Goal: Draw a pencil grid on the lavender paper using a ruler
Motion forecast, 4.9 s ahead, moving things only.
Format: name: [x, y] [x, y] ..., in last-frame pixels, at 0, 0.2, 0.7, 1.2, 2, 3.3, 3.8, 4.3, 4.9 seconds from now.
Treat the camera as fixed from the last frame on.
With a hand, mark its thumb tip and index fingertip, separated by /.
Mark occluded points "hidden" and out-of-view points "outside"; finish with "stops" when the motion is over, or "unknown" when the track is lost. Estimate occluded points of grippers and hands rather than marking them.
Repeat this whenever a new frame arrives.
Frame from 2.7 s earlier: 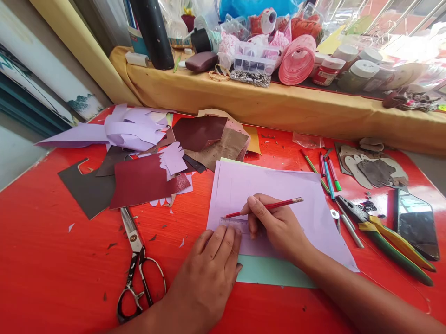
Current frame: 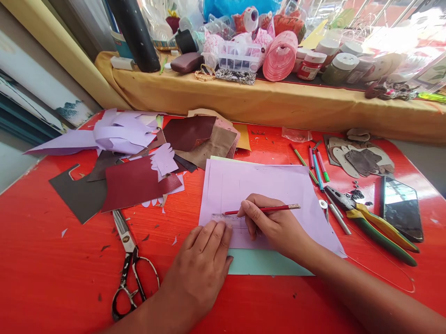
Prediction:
red pencil: [261, 210] [265, 210] [284, 212] [290, 214] [297, 215] [299, 218] [300, 213] [252, 210] [250, 211]
clear plastic ruler: [242, 223] [243, 223] [254, 223] [257, 224] [258, 223] [258, 223] [256, 223] [234, 223] [234, 223]
right hand: [240, 200]/[241, 220] [243, 199]/[244, 220] [262, 200]/[262, 222] [269, 201]/[268, 223] [275, 201]/[272, 221] [274, 204]/[274, 226] [274, 199]/[267, 220] [234, 199]/[234, 219] [230, 201]/[231, 220]

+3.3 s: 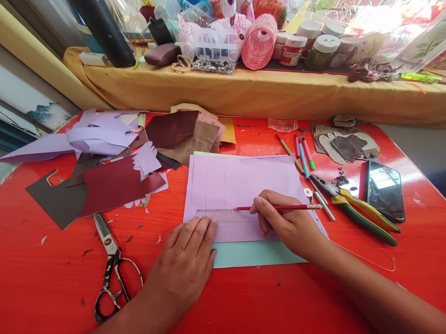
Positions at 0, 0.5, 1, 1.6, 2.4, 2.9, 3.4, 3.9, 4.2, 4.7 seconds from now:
red pencil: [277, 208] [275, 203] [230, 203] [229, 204] [229, 205] [230, 205] [229, 205] [229, 205] [229, 205] [249, 198]
clear plastic ruler: [242, 216] [240, 216] [219, 217] [219, 217] [218, 217] [218, 217] [218, 218] [218, 218] [218, 218] [233, 216]
right hand: [252, 196]/[255, 218] [248, 190]/[246, 212] [210, 194]/[215, 214] [207, 196]/[212, 215] [207, 196]/[214, 215] [209, 196]/[214, 215] [208, 196]/[213, 216] [208, 196]/[213, 215] [209, 196]/[214, 216] [229, 186]/[230, 206]

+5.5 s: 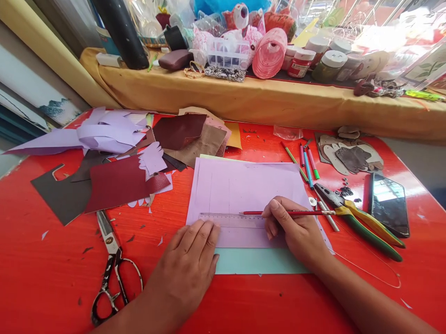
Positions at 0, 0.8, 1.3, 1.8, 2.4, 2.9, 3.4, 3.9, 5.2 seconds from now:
red pencil: [287, 212] [284, 214] [284, 215] [285, 215] [298, 213] [297, 214] [296, 213] stops
clear plastic ruler: [245, 221] [244, 221] [244, 221] [244, 221] [245, 222] [246, 224] [242, 232] [248, 231] [249, 229]
left hand: [218, 248]/[219, 226] [218, 248]/[219, 225] [217, 247]/[220, 226] [217, 247]/[219, 225] [214, 248]/[220, 227] [215, 250]/[219, 228] [215, 258]/[222, 242] [220, 261]/[227, 240] [210, 255]/[221, 238]
right hand: [268, 198]/[264, 221] [265, 201]/[261, 221] [264, 201]/[261, 222] [266, 201]/[262, 222] [283, 195]/[274, 216] [281, 197]/[272, 217] [282, 197]/[273, 217] [278, 197]/[269, 217] [274, 198]/[268, 218]

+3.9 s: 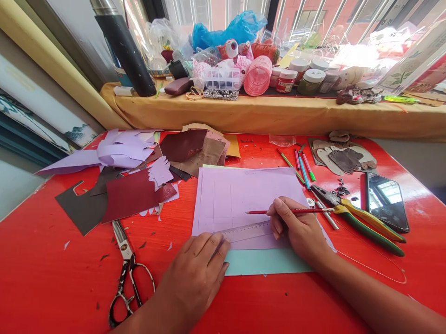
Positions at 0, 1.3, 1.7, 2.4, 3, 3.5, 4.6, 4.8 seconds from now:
clear plastic ruler: [249, 232] [250, 230] [246, 245] [235, 254] [230, 257] [228, 257] stops
left hand: [225, 260]/[231, 241] [215, 255]/[225, 241] [218, 255]/[229, 240] [224, 254]/[230, 235] [227, 262]/[233, 235] [224, 259]/[231, 236] stops

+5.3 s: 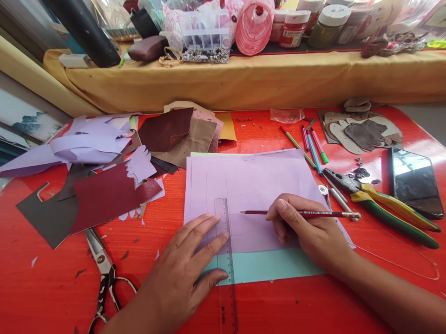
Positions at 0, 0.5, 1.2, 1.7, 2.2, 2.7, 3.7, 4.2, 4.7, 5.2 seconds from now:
red pencil: [300, 213] [300, 214] [299, 215] [299, 214] [299, 215] [299, 214] [299, 214] [297, 216] [294, 214] [284, 206]
right hand: [273, 199]/[270, 225] [272, 199]/[269, 226] [272, 199]/[268, 226] [272, 200]/[268, 227] [273, 200]/[268, 225] [272, 200]/[269, 225] [272, 200]/[267, 226] [269, 202]/[263, 221] [270, 200]/[267, 225] [254, 190]/[255, 219]

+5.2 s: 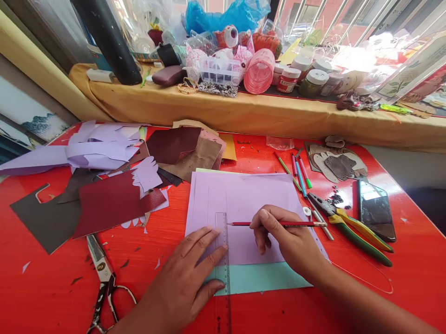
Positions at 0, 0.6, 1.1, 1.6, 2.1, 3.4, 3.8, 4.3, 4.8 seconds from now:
right hand: [255, 209]/[253, 233] [249, 206]/[245, 224] [248, 207]/[245, 224] stops

